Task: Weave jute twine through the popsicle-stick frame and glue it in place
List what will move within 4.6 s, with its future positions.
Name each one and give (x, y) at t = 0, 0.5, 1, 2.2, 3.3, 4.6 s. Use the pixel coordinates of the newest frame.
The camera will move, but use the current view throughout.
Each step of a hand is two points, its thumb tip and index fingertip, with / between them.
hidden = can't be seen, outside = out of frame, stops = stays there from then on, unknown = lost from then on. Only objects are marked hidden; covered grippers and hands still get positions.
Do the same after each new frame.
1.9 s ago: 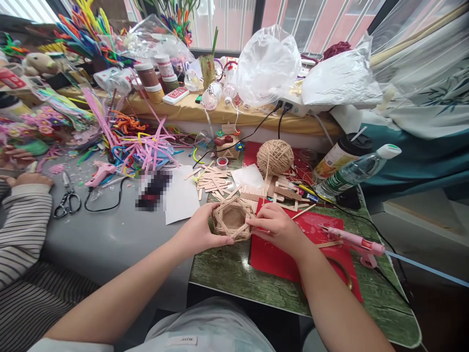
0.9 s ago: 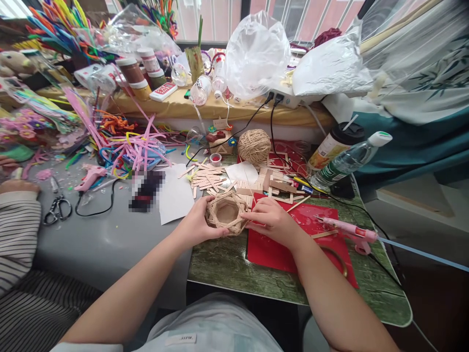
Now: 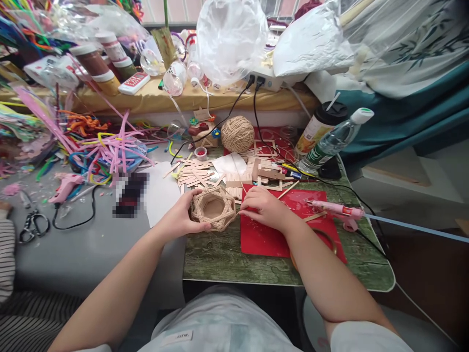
twine-woven popsicle-stick basket: (213, 209) (213, 212) (215, 218) (212, 218) (214, 208) (205, 175)
left hand: (210, 225)/(202, 191) (204, 228)/(206, 191) (200, 230)/(216, 196) (195, 233)/(217, 197) (201, 212)/(214, 191) (193, 177)/(212, 183)
right hand: (240, 213)/(242, 214) (240, 209)/(241, 211) (238, 210)/(233, 206) (232, 217)/(221, 207) (232, 214)/(230, 184) (193, 194)/(217, 161)

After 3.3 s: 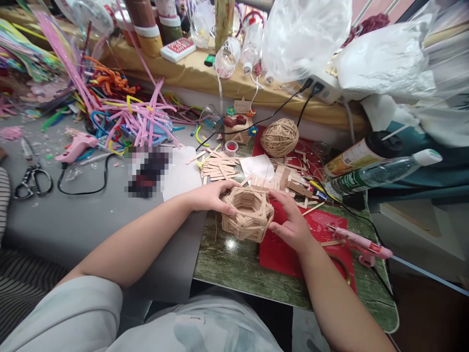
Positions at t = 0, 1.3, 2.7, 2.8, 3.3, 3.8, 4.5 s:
twine-woven popsicle-stick basket: (247, 213) (248, 175) (240, 168) (241, 170) (244, 171) (251, 172) (249, 174)
left hand: (236, 215)/(247, 194) (232, 174)/(249, 185) (235, 187)/(222, 153) (237, 191)/(225, 154) (236, 194)/(227, 156) (237, 191)/(231, 159) (236, 188)/(233, 162)
right hand: (268, 225)/(269, 192) (228, 192)/(271, 165) (244, 190)/(255, 173) (246, 188)/(254, 174) (266, 180)/(252, 171) (269, 180)/(250, 176) (272, 179)/(250, 174)

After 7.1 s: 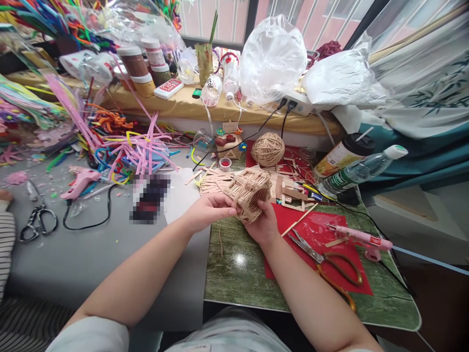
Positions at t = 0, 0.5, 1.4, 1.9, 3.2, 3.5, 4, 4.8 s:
twine-woven popsicle-stick basket: (249, 193) (248, 195) (240, 193) (222, 180) (231, 180) (231, 182) (220, 176) (222, 178)
loose jute twine strand: hidden hidden hidden (248, 194) (232, 229) (231, 229) (234, 225) (270, 239)
left hand: (239, 212)/(236, 212) (239, 220)/(240, 221) (235, 205)/(232, 179) (213, 176)/(215, 170) (234, 198)/(219, 173) (228, 192)/(219, 175) (215, 178)/(210, 168) (228, 196)/(208, 169)
right hand: (256, 201)/(247, 189) (256, 199)/(246, 189) (250, 202)/(253, 185) (259, 195)/(260, 188) (246, 199)/(247, 201) (242, 202)/(248, 200) (261, 191)/(261, 197) (398, 255)/(380, 271)

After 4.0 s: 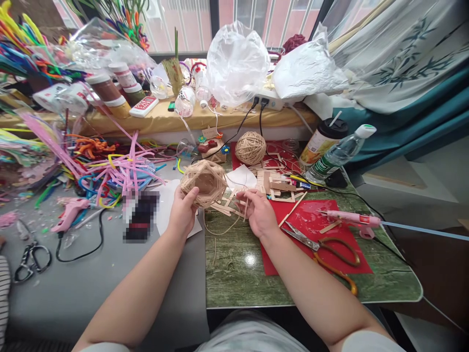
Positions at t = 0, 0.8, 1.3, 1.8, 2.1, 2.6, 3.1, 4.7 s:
twine-woven popsicle-stick basket: (204, 183) (204, 186) (208, 188) (212, 184) (209, 187) (216, 193) (233, 212) (209, 187)
loose jute twine strand: (224, 229) (246, 241) (220, 224) (225, 241) (267, 221) (265, 201) hidden (230, 258)
left hand: (198, 187)/(193, 177) (213, 201)/(189, 179) (204, 191)/(198, 180) (207, 210)/(201, 175) (197, 189)/(201, 179) (215, 207)/(199, 179) (227, 233)/(213, 201) (213, 199)/(190, 174)
right hand: (245, 191)/(247, 196) (356, 234)/(351, 251) (239, 229)/(239, 215) (243, 273)/(253, 285) (358, 206)/(354, 234) (283, 205)/(286, 182) (258, 218)/(250, 211) (251, 289)/(261, 300)

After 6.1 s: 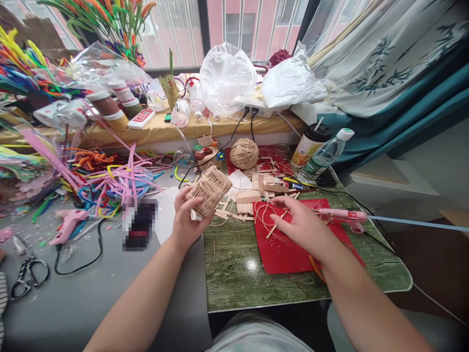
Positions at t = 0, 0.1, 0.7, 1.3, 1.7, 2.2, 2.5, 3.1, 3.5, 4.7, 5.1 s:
twine-woven popsicle-stick basket: (210, 192) (216, 195) (205, 186) (245, 203) (242, 224) (233, 216) (235, 214) (232, 214) (232, 218) (253, 217) (244, 226)
loose jute twine strand: (267, 217) (267, 217) (241, 239) (214, 253) (214, 253) (214, 253) (214, 253) (214, 253) (214, 253) (215, 230) (206, 238)
left hand: (213, 213)/(202, 199) (215, 217)/(207, 206) (210, 206)/(197, 193) (235, 243)/(228, 200) (230, 255)/(229, 200) (222, 239)/(221, 194) (225, 235)/(222, 193) (227, 237)/(219, 192) (223, 240)/(221, 195) (206, 205)/(211, 207) (217, 218)/(216, 214)
right hand: (273, 215)/(271, 202) (269, 212)/(265, 195) (267, 247)/(263, 248) (252, 205)/(263, 180) (244, 218)/(244, 199) (242, 245)/(243, 193) (242, 241)/(244, 194) (239, 240)/(246, 193) (239, 243)/(242, 196) (281, 200)/(253, 190) (266, 213)/(245, 196)

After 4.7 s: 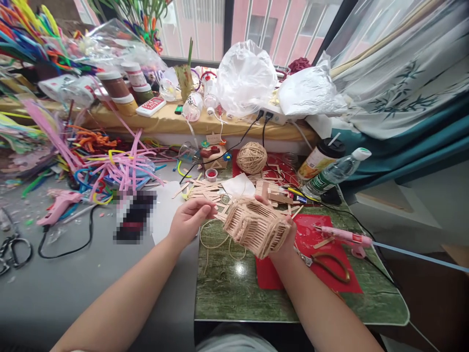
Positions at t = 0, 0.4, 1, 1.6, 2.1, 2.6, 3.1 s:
twine-woven popsicle-stick basket: (256, 227) (245, 235) (249, 228) (253, 221) (198, 187) stops
loose jute twine strand: (214, 235) (205, 243) (222, 241) (214, 241) (238, 239) stops
left hand: (208, 207)/(212, 209) (219, 224)/(218, 218) (219, 217)/(214, 221) (208, 204)/(214, 195) (183, 183)/(196, 175) (179, 182)/(196, 178) (177, 181)/(194, 177)
right hand: (289, 214)/(259, 198) (272, 226)/(250, 203) unknown

